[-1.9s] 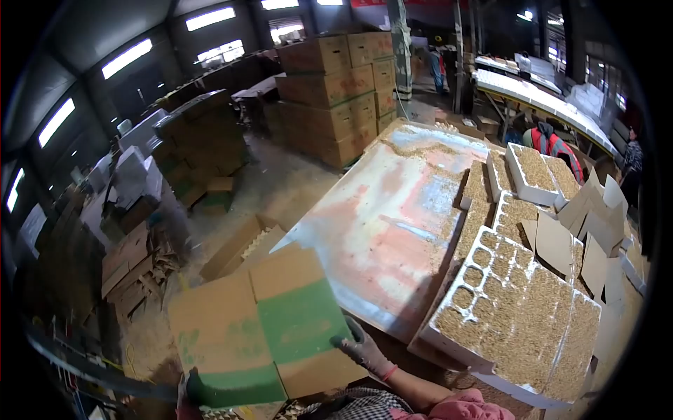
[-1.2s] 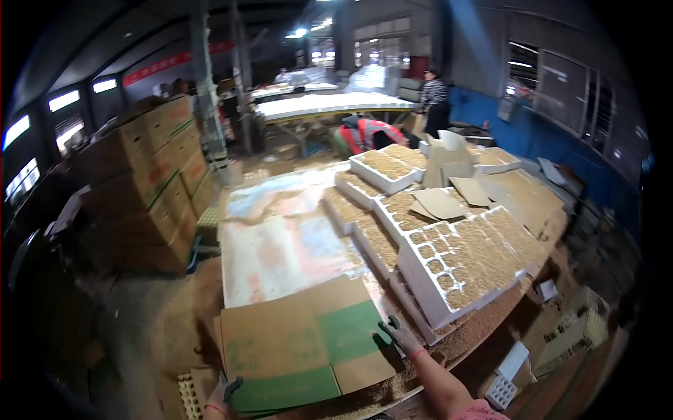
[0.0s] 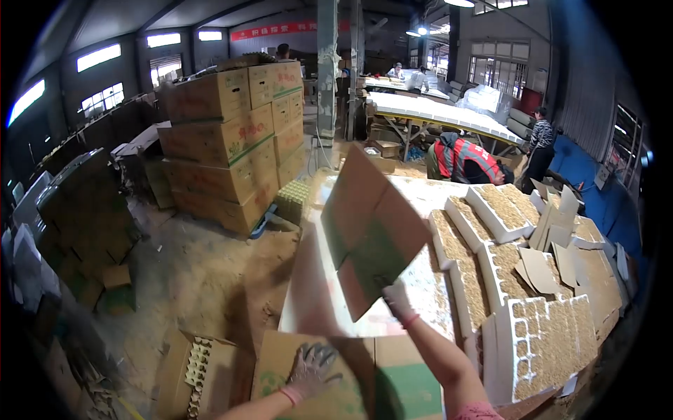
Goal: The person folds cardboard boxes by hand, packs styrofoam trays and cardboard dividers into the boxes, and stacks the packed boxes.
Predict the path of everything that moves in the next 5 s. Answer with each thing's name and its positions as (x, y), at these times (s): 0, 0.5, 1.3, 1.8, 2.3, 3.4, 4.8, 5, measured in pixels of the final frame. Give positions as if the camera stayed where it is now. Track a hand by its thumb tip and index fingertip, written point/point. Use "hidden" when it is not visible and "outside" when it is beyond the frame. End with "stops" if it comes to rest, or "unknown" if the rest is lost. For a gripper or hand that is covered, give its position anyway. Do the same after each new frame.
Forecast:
green and brown cardboard box: (370, 231) (328, 191) (440, 218) (349, 380) (359, 404) outside outside (389, 416)
left hand: (339, 378)/(334, 350) (329, 378)/(329, 362) (340, 378)/(334, 353) (240, 372)/(244, 359) (283, 397)/(281, 389) outside/(293, 397) (267, 403)/(261, 370) (307, 411)/(311, 383)
right hand: (376, 282)/(376, 272) (326, 204)/(335, 192) (452, 263)/(458, 261) (437, 386)/(434, 370) (434, 400)/(438, 387) outside outside unknown

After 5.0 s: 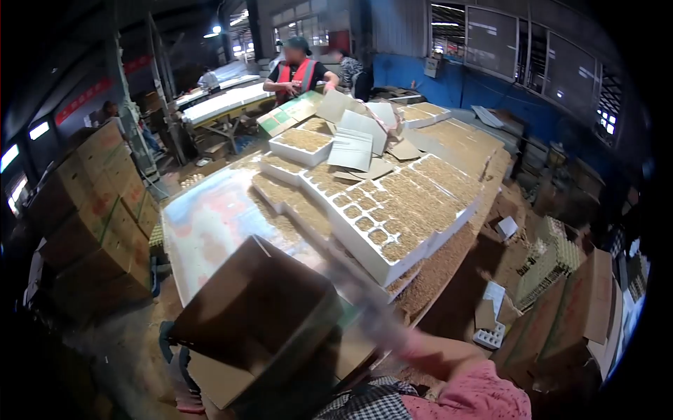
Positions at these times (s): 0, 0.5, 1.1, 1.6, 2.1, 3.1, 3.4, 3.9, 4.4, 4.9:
green and brown cardboard box: (258, 325) (265, 316) (257, 332) (263, 365) (298, 332) (287, 340) (291, 369) (303, 318) (287, 288) (262, 313)
filled white styrofoam tray: (373, 224) (381, 238) (342, 225) (269, 313) (246, 323) (253, 327) hidden hidden hidden hidden
filled white styrofoam tray: (410, 203) (410, 203) (410, 203) (410, 203) (410, 203) (387, 222) (293, 282) (245, 327) (245, 332) (244, 337)
cardboard divider sheet: (373, 169) (373, 169) (373, 169) (373, 169) (373, 169) (373, 169) (373, 169) (373, 169) (371, 174) (292, 171)
left hand: (190, 344)/(182, 324) (189, 333)/(189, 321) (182, 317)/(181, 294) (194, 340)/(188, 304) (197, 349)/(195, 328) (186, 353)/(159, 326) (194, 344)/(168, 308) (195, 302)/(189, 280) (282, 306)/(273, 300) (233, 372)/(224, 366)
right hand: (327, 333)/(316, 291) (419, 252)/(423, 246) (415, 250)/(414, 215) (302, 265)/(303, 268) (287, 294)/(283, 282) (449, 229)/(434, 228) (365, 237)/(343, 240) (295, 319)/(295, 298) (375, 175)/(372, 166) (336, 149)/(330, 149)

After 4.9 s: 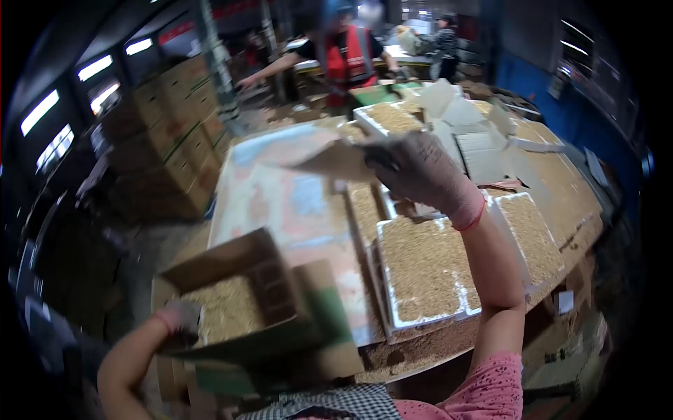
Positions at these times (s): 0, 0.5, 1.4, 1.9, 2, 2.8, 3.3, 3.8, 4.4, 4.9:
green and brown cardboard box: (237, 304) (224, 324) (234, 306) (235, 222) (234, 220) (234, 211) stops
green and brown cardboard box: (305, 341) (305, 341) (305, 341) (305, 341) (305, 341) (243, 273) (237, 286) (273, 307) (256, 294) (269, 317)
filled white styrofoam tray: (226, 310) (172, 333) hidden hidden hidden hidden hidden hidden hidden hidden
cardboard divider sheet: (336, 163) (239, 312) (222, 215) stops
left hand: (195, 336)/(194, 325) (144, 313)/(140, 297) (205, 355)/(205, 337) (202, 242)/(211, 242) (191, 247)/(201, 246) (151, 290)/(116, 271) (157, 265)/(151, 254) (294, 339)/(318, 322) (169, 296)/(169, 261) (179, 300)/(185, 294)
right hand: (372, 164)/(366, 159) (266, 310)/(247, 299) (292, 312)/(297, 299) (261, 218)/(269, 215) (275, 217)/(281, 217) (342, 223)/(343, 195) (282, 323)/(282, 297) (265, 175)/(285, 134) (329, 335)/(324, 315) (352, 342)/(367, 324)

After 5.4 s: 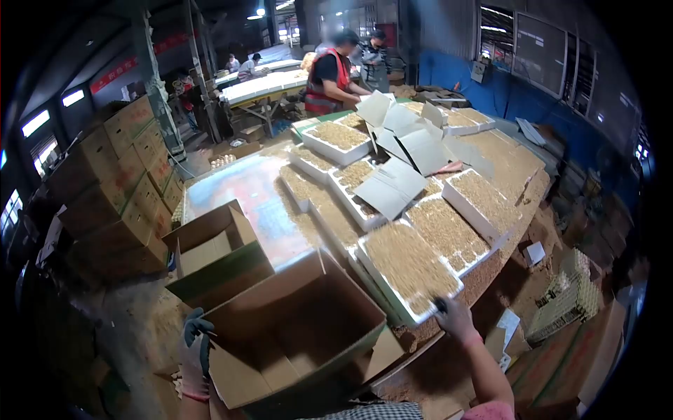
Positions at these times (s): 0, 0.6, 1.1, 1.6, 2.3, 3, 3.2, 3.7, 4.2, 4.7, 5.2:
green and brown cardboard box: (289, 341) (285, 336) (300, 351) (299, 311) (277, 329) (312, 345) (288, 329) (283, 317) (278, 332) (280, 332) (284, 317)
filled white styrofoam tray: (408, 271) (406, 250) (299, 325) (373, 321) (373, 321) hidden hidden hidden hidden hidden hidden
filled white styrofoam tray: (481, 205) (481, 205) (481, 205) (481, 205) (485, 217) (288, 295) (253, 314) (239, 354) stops
cardboard divider sheet: (390, 188) (390, 188) (390, 188) (390, 188) (390, 188) (390, 188) (390, 188) (391, 187) (276, 311) (291, 339) (176, 216)
left hand: (205, 334)/(209, 331) (205, 338)/(206, 316) (221, 310)/(221, 288) (222, 295)/(222, 277) (205, 331)/(204, 306) (206, 308)/(210, 282) (200, 316)/(204, 292) (218, 322)/(214, 308) (193, 333)/(184, 303) (263, 377)/(261, 347) (220, 365)/(227, 354)
right hand: (434, 317)/(437, 295) (459, 288)/(450, 278) (362, 300)/(352, 287) (405, 235)/(406, 205) (509, 238)/(504, 241) (362, 275)/(348, 272) (337, 311)/(347, 295) (396, 199)/(390, 189) (285, 371)/(263, 368) (301, 335)/(275, 323) (356, 293)/(346, 287)

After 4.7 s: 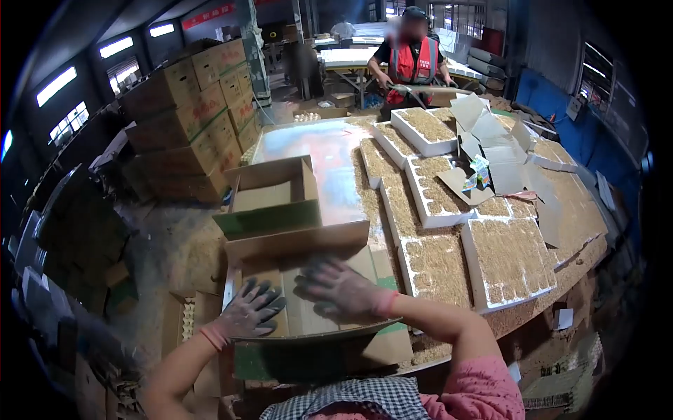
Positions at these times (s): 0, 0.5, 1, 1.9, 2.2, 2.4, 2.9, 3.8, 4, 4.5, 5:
green and brown cardboard box: (305, 294) (316, 283) (256, 152) (259, 168) stops
green and brown cardboard box: (331, 352) (331, 352) (331, 352) (294, 292) (288, 254) (297, 246) (344, 305) (318, 308) (312, 308) (322, 284) (350, 283)
cardboard divider sheet: (312, 304) (245, 154) (245, 154) (245, 154) (245, 154) (245, 154) (245, 154) (245, 154) (245, 154) (245, 154) hidden
left hand: (270, 330)/(281, 302) (235, 304)/(246, 296) (176, 158)/(196, 152) (225, 261)/(227, 256) (204, 259)/(202, 252) (199, 260)/(172, 232) (241, 265)/(250, 227) (361, 347)/(385, 316) (316, 284)/(308, 230) (227, 285)/(225, 264) (244, 274)/(239, 252)
right hand: (323, 305)/(304, 284) (393, 284)/(385, 275) (308, 175)/(309, 171) (375, 241)/(389, 240) (391, 217)/(395, 201) (406, 212)/(404, 192) (362, 304)/(359, 271) (353, 240)/(356, 205) (401, 229)/(403, 208) (260, 337)/(266, 329) (501, 293)/(505, 300)

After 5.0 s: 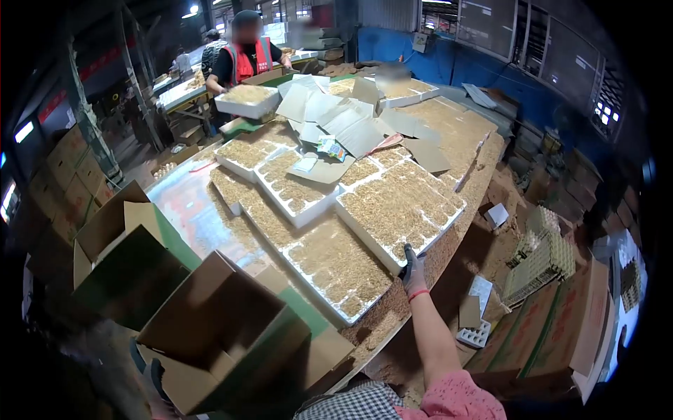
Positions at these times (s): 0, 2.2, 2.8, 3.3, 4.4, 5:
green and brown cardboard box: (221, 341) hidden (225, 337) hidden (212, 352) (212, 352)
filled white styrofoam tray: (423, 199) (347, 221) (206, 327) (220, 336) (220, 336) hidden
cardboard divider sheet: (321, 170) (321, 170) (321, 170) hidden hidden (234, 349)
small blue and white packet: (306, 164) (306, 164) (306, 164) hidden (152, 254) (144, 305)
left hand: (155, 369)/(142, 350) (256, 269)/(251, 241) (154, 365)/(147, 343) unknown
right hand: (407, 246)/(418, 248) (394, 275)/(406, 236) (250, 311)/(260, 307) unknown

